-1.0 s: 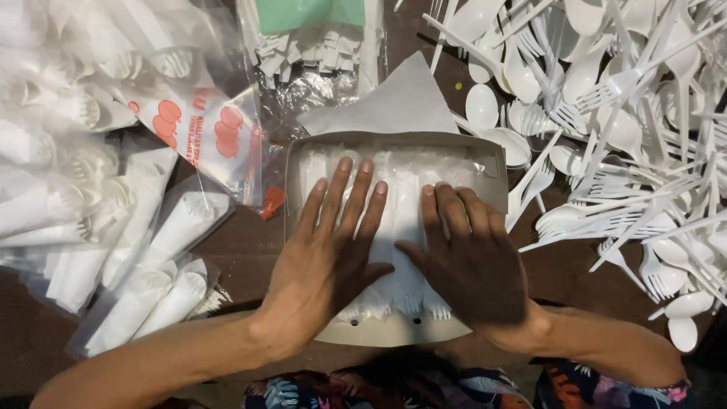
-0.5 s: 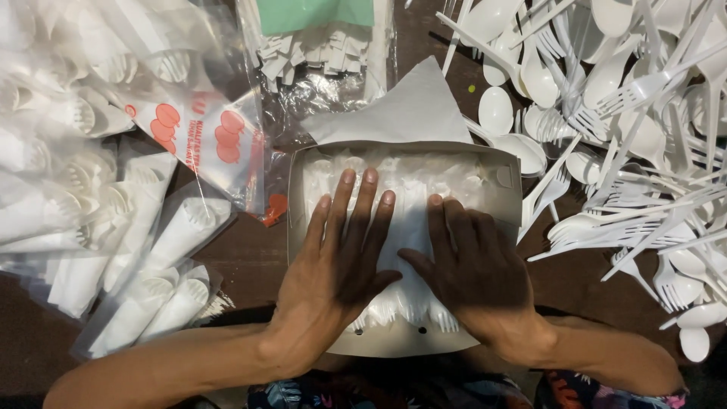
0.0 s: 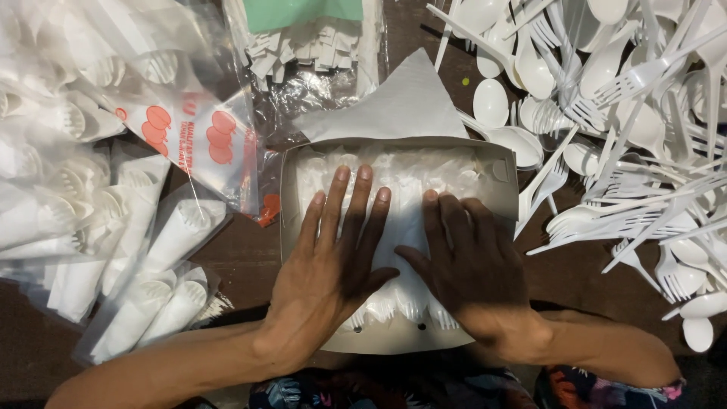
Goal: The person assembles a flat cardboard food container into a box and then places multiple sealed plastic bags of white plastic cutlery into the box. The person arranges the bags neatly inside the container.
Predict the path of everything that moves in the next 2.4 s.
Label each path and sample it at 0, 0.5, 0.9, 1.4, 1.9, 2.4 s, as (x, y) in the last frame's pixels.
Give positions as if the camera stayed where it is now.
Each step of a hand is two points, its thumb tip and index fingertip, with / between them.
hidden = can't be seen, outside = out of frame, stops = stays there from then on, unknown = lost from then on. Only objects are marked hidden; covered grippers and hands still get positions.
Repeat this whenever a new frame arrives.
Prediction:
right hand: (393, 245)/(432, 194) (392, 245)/(433, 194) (392, 244)/(432, 193) (390, 242)/(426, 182) stops

